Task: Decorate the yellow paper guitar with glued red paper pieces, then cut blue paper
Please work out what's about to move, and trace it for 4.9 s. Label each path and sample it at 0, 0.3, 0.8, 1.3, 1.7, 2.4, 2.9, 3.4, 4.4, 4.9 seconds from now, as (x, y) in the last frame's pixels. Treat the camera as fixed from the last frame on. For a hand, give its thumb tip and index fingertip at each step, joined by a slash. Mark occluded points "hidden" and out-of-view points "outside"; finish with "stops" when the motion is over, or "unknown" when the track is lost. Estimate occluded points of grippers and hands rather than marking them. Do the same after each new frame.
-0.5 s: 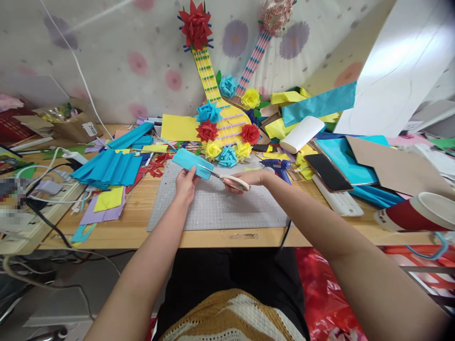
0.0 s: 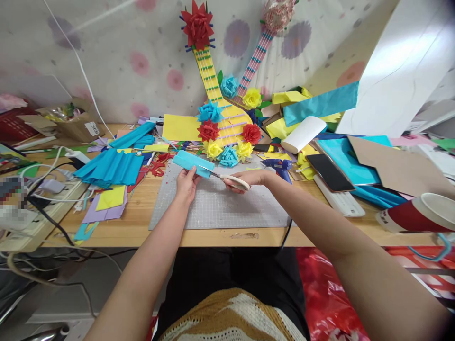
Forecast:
folded blue paper strip: (193, 164) (194, 164) (194, 164) (195, 164) (195, 164) (200, 165) (201, 166) (203, 168) (207, 169) (210, 170)
left hand: (196, 165)/(193, 166) (197, 165)/(194, 167) (197, 166)/(193, 168) (198, 166)/(194, 168) (198, 166)/(195, 168) (203, 167)/(201, 170) (204, 169)/(202, 170) (204, 170)/(204, 170) (208, 172)/(209, 172) (212, 174)/(212, 174)

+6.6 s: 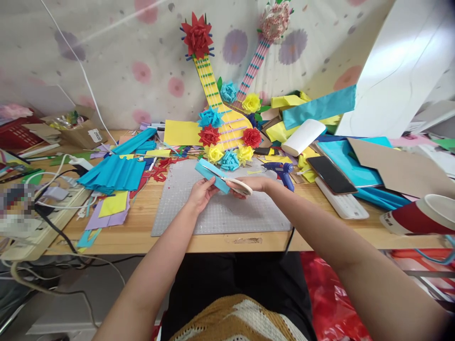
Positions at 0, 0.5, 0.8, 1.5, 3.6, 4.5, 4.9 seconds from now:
white-handled scissors: (229, 181) (224, 179) (223, 179) (216, 174) (222, 163) (225, 177) (225, 179)
folded blue paper strip: (213, 175) (216, 179) (215, 180) (204, 178) (204, 171) stops
left hand: (215, 178)/(216, 178) (219, 180)/(221, 181) (219, 180)/(220, 181) (206, 177)/(206, 177) (208, 168)/(206, 171) (208, 166)/(206, 167) (208, 166)/(207, 167)
right hand: (224, 183)/(239, 197) (219, 180)/(232, 194) (217, 184)/(229, 192) (212, 178)/(226, 186) (215, 174)/(222, 170) (220, 189)/(231, 184) (219, 189)/(230, 186)

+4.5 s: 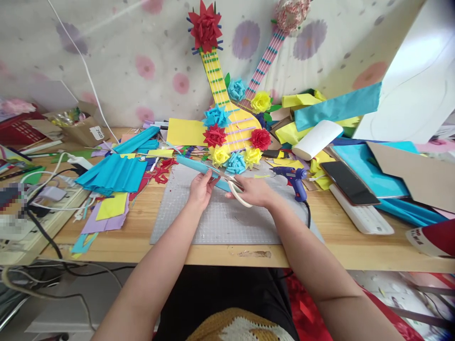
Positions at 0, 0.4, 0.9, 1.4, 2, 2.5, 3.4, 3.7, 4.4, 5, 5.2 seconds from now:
white-handled scissors: (230, 182) (230, 184) (229, 184) (230, 185) (234, 186) (236, 188) (239, 188) stops
folded blue paper strip: (206, 172) (206, 173) (205, 172) (205, 172) (207, 173) (209, 174) (211, 174) (212, 174) (214, 175) (219, 174) (219, 174)
left hand: (213, 170)/(211, 170) (213, 170)/(212, 171) (212, 170)/(211, 170) (212, 170)/(211, 170) (216, 173)/(213, 174) (216, 176)/(213, 177) (219, 176)/(215, 180) (220, 177)/(216, 182) (217, 176)/(217, 180) (224, 180)/(222, 184) (224, 179)/(222, 183)
right hand: (225, 196)/(237, 190) (225, 196)/(236, 191) (223, 197)/(234, 190) (224, 197)/(235, 191) (230, 198)/(241, 194) (233, 199)/(242, 196) (236, 198)/(242, 197) stops

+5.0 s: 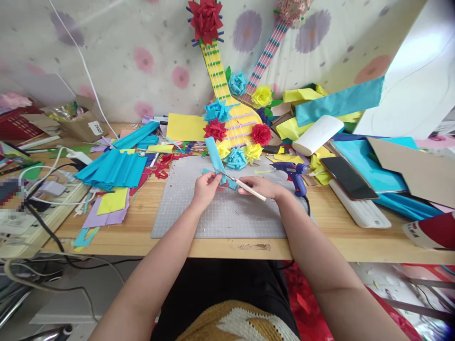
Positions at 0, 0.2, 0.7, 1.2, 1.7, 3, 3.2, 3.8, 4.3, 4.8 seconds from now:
white-handled scissors: (241, 184) (242, 183) (245, 185) (244, 186) (245, 185) (241, 183) (241, 183) (241, 165) stops
left hand: (224, 174)/(223, 178) (225, 173)/(222, 178) (226, 177)/(224, 181) (226, 179)/(221, 184) (224, 177)/(221, 181) (218, 177)/(219, 180) (218, 176)/(217, 181) (230, 188)/(226, 191) (226, 175)/(223, 178) (223, 173)/(220, 177)
right hand: (236, 192)/(242, 192) (237, 191)/(244, 192) (240, 192)/(249, 193) (241, 195)/(251, 195) (240, 193)/(249, 194) (236, 189)/(247, 192) (236, 189)/(247, 191) (227, 184)/(235, 178) (225, 174)/(236, 173) (227, 170)/(236, 172)

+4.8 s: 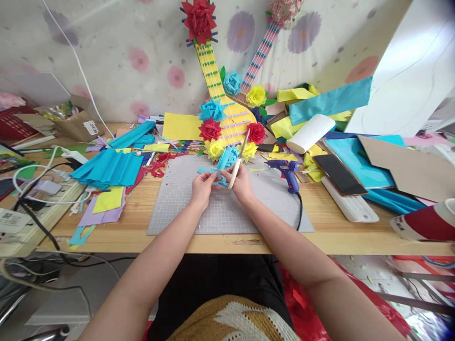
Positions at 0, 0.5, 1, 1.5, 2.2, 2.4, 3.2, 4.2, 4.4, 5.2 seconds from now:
white-handled scissors: (238, 163) (220, 181) (219, 180) (220, 181) (231, 182) (232, 182) stops
left hand: (218, 171)/(215, 174) (202, 166)/(202, 167) (206, 170)/(209, 167) (206, 169)/(208, 167) (211, 169)/(209, 171) (212, 169)/(210, 171) (213, 173)/(210, 174) stops
right hand: (222, 168)/(231, 170) (214, 191)/(225, 185) (213, 190)/(224, 184) (214, 189)/(225, 185) (225, 191)/(237, 190) (228, 190)/(236, 190) (230, 191)/(239, 193) (231, 191)/(240, 193) (231, 192)/(240, 193) (231, 193)/(238, 189)

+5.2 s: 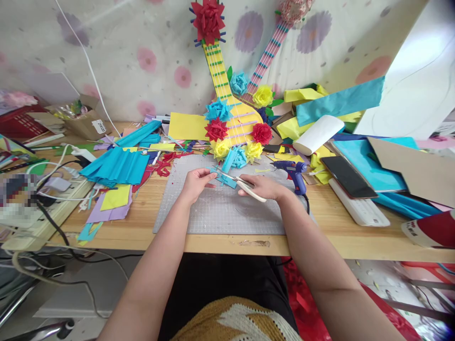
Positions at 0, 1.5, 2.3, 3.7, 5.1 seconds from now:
white-handled scissors: (240, 184) (239, 165) (246, 163) (242, 186) (246, 164)
left hand: (219, 174)/(215, 175) (229, 182)/(226, 181) (228, 172)/(227, 173) (223, 182)/(221, 182) (231, 179)/(225, 179)
right hand: (237, 193)/(244, 189) (227, 186)/(235, 176) (227, 174)/(238, 172) (238, 198)/(245, 191) (228, 175)/(237, 173)

